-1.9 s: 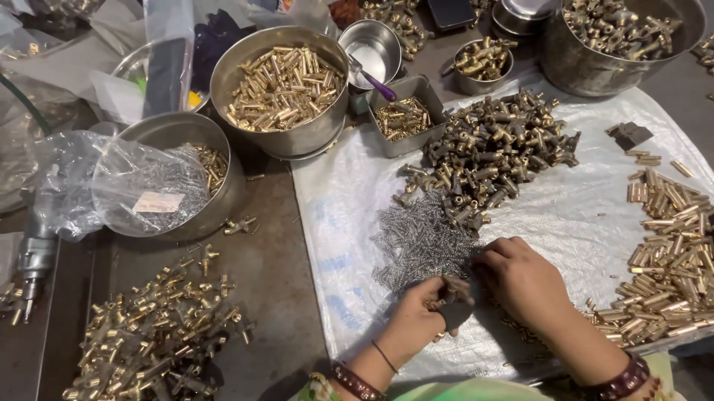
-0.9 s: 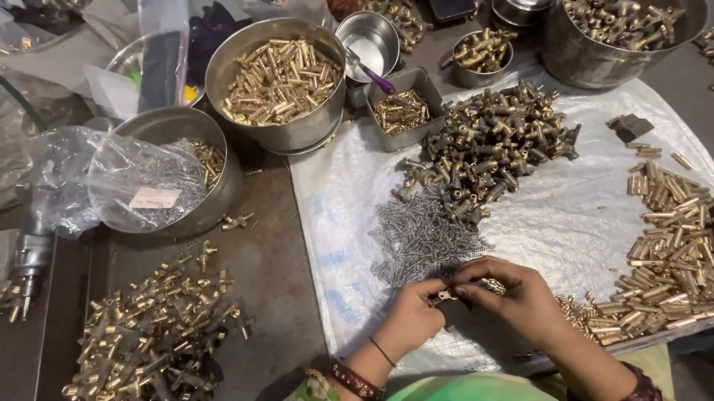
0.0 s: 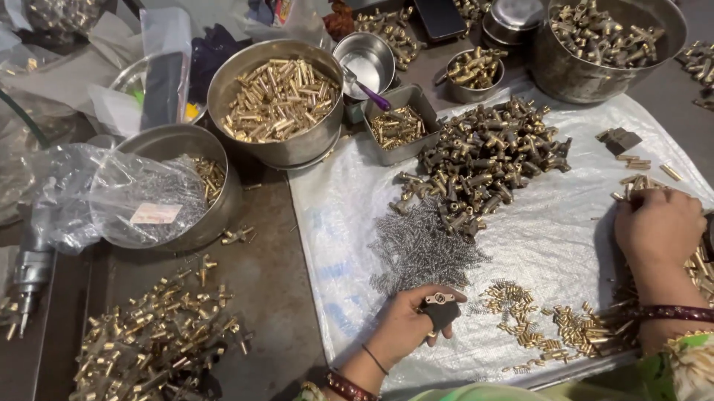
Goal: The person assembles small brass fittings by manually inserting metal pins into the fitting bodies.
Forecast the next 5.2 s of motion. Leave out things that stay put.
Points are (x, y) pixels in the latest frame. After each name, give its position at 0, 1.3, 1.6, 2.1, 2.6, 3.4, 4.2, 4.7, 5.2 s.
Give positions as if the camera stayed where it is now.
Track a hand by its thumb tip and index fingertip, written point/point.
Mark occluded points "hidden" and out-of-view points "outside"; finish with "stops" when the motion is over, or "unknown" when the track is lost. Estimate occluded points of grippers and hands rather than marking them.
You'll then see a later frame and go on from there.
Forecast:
flat black pad: (442, 315) (447, 321) (429, 298) (426, 294) (409, 278) (413, 282) stops
brass fitting body: (440, 299) (441, 306) (431, 318) (425, 317) (417, 313) (418, 315) (424, 314) stops
left hand: (452, 309)/(464, 300) (447, 324)/(456, 313) (443, 296)/(455, 314) (431, 289)/(448, 301) (414, 270)/(436, 300) (414, 276)/(430, 291) (422, 274)/(435, 295) stops
right hand: (625, 205)/(643, 206) (461, 300)/(451, 289) (483, 276)/(477, 265) (473, 294)/(459, 273) (463, 290)/(462, 272) (436, 308)/(437, 287) (442, 299)/(441, 287) stops

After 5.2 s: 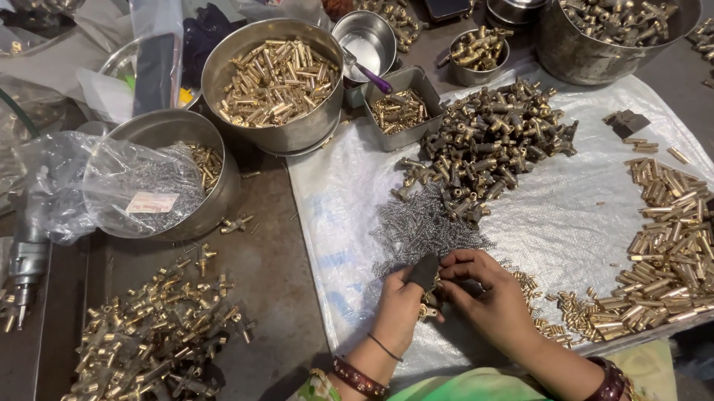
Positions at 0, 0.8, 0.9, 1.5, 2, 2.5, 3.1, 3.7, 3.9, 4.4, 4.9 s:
flat black pad: (423, 271) (422, 271) (424, 271) (430, 278) (422, 274) (430, 279) (431, 287) (433, 298) (445, 314) (459, 315) (461, 322)
brass fitting body: hidden hidden hidden hidden hidden hidden hidden (455, 254) (434, 297) (450, 303) (450, 304)
left hand: (428, 263)/(441, 275) (427, 267)/(439, 274) (429, 265)/(440, 274) (433, 287)/(442, 272) (427, 262)/(448, 296) (433, 270)/(447, 294) (293, 292)/(299, 272) (443, 292)/(422, 235) (437, 321)/(449, 306) (447, 320)/(453, 296) (452, 328)/(474, 304)
right hand: (446, 288)/(446, 277) (449, 285)/(448, 276) (451, 287)/(447, 277) (493, 275)/(490, 261) (478, 284)/(473, 266) (457, 311)/(452, 289) (484, 270)/(483, 260) (476, 245)/(471, 235) (479, 280)/(474, 265) (477, 291)/(469, 266) (593, 211)/(599, 184)

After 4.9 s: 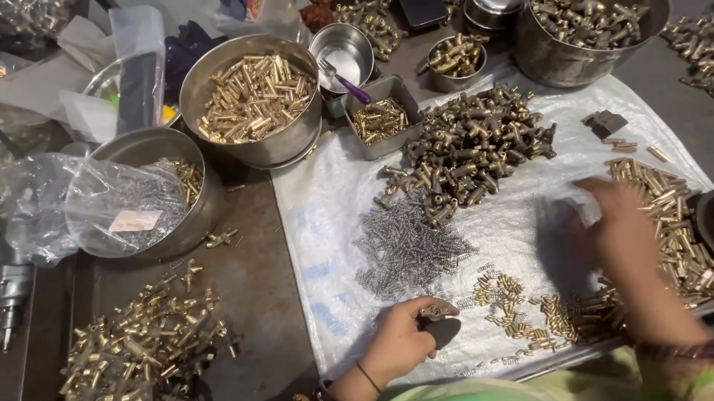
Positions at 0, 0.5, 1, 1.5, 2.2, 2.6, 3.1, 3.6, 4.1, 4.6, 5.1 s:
flat black pad: (443, 331) (442, 337) (442, 340) (442, 338) (443, 335) (474, 327) (444, 314) (413, 283) (403, 282) (407, 283) (425, 302)
brass fitting body: (432, 313) (436, 318) (435, 321) (437, 320) (438, 318) (459, 311) (444, 333) (421, 306) (417, 303) (417, 309) hidden
bunch of long brass pins: (664, 228) (642, 200) (639, 255) (615, 267) (599, 284) stops
left hand: (435, 337)/(456, 312) (434, 342)/(460, 320) (432, 345)/(458, 325) (434, 342)/(459, 324) (434, 342)/(458, 318) (467, 330)/(476, 304) (454, 309)/(460, 333) (418, 274)/(437, 293) (406, 269)/(429, 306) (406, 282)/(422, 293) (426, 295)/(437, 312)
right hand: (572, 214)/(576, 187) (605, 157)/(619, 151) (610, 193)/(610, 178) (603, 227)/(625, 216) (525, 204)/(521, 193) (491, 294)/(482, 280) (466, 308)/(455, 288) (456, 285)/(445, 267) (453, 286)/(442, 265) (436, 312)/(424, 290) (435, 256)/(434, 243)

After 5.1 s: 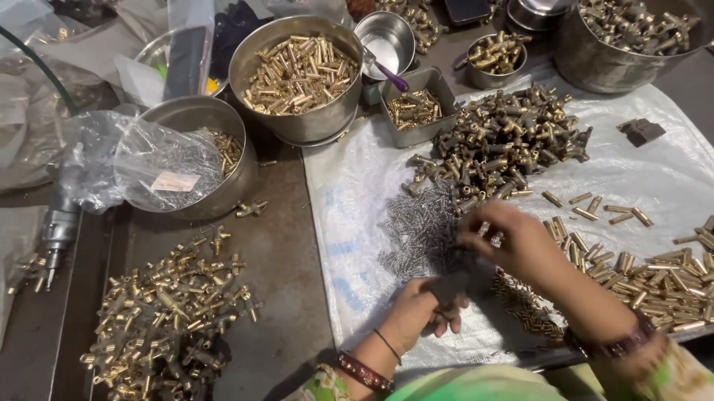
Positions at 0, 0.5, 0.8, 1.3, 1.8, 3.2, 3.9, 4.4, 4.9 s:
flat black pad: (447, 288) (455, 297) (471, 322) (463, 306) (465, 316) (455, 314) (416, 268) (418, 268) (423, 273)
brass fitting body: (465, 237) (441, 280) (460, 297) (453, 291) (450, 302) (451, 297) (428, 294) (424, 298) (429, 302)
left hand: (450, 282)/(458, 300) (452, 302)/(460, 278) (485, 320)/(473, 299) (456, 314)/(466, 296) (451, 320)/(457, 309) (458, 315)/(465, 310) (421, 257)/(441, 297) (420, 269)/(434, 284) (428, 268)/(448, 287)
right hand: (463, 243)/(464, 231) (483, 249)/(484, 235) (502, 234)/(500, 223) (488, 244)/(486, 223) (459, 302)/(462, 290) (468, 299)/(467, 289) (490, 265)/(478, 253) (444, 293)/(440, 281) (449, 298)/(448, 286)

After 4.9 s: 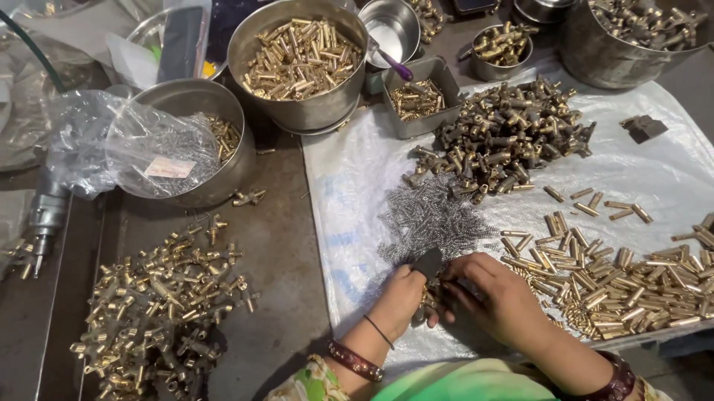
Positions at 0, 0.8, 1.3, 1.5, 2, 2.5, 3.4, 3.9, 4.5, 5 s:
flat black pad: (427, 264) (426, 260) (425, 260) (430, 263) (433, 270) (448, 285) (454, 291) (452, 288) (444, 283) (454, 298)
brass fitting body: hidden hidden hidden hidden (516, 180) (444, 267) (453, 274) (445, 276) (441, 270) (446, 286)
left hand: (432, 259)/(452, 279) (431, 254)/(442, 280) (429, 258)/(441, 274) (431, 262)/(442, 277) (436, 266)/(454, 274) (455, 280)/(465, 267) (458, 287)/(467, 277) (449, 291)/(465, 277) (453, 281)/(463, 265) (444, 301)/(457, 270)
right hand: (455, 290)/(453, 278) (456, 281)/(454, 270) (451, 288)/(450, 272) (453, 289)/(451, 276) (519, 198)/(515, 182) (499, 252)/(499, 240) (517, 250)/(514, 235) (479, 269)/(474, 255) (490, 276)/(491, 260) (479, 288)/(470, 274)

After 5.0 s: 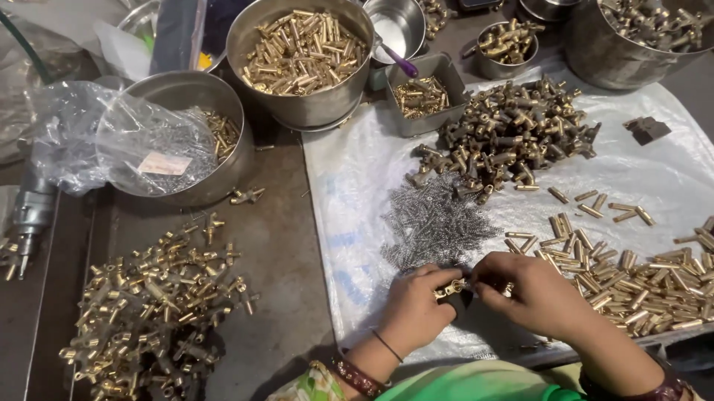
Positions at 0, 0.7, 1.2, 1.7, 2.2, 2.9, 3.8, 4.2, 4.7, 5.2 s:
flat black pad: (457, 301) (453, 290) (446, 288) (442, 285) (447, 289) (444, 289) (456, 299) (451, 299) (457, 306) (460, 304)
brass fitting body: (450, 288) (437, 279) (434, 274) (438, 271) (430, 276) (433, 274) (440, 290) (444, 285) (445, 292) (445, 291)
small steel spring: (467, 285) (467, 278) (462, 273) (464, 273) (463, 271) (466, 279) hidden hidden hidden hidden
long brass pin: hidden hidden hidden hidden hidden hidden hidden (510, 227) (456, 281) (457, 284)
left hand: (447, 303)/(461, 272) (460, 286)/(461, 273) (454, 285)/(458, 271) (446, 281)/(459, 271) (461, 284)/(463, 265) (452, 285)/(458, 278) (445, 302)/(455, 279) (455, 298)/(460, 284) (443, 308)/(454, 293) (451, 304)/(461, 283)
right hand: (483, 290)/(473, 276) (481, 284)/(469, 278) (480, 274)/(469, 266) (484, 284)/(476, 277) (482, 278)/(474, 270) (484, 287)/(477, 279) (481, 290)/(456, 271) (518, 236)/(516, 223) (466, 275)/(455, 275) (470, 282)/(462, 277)

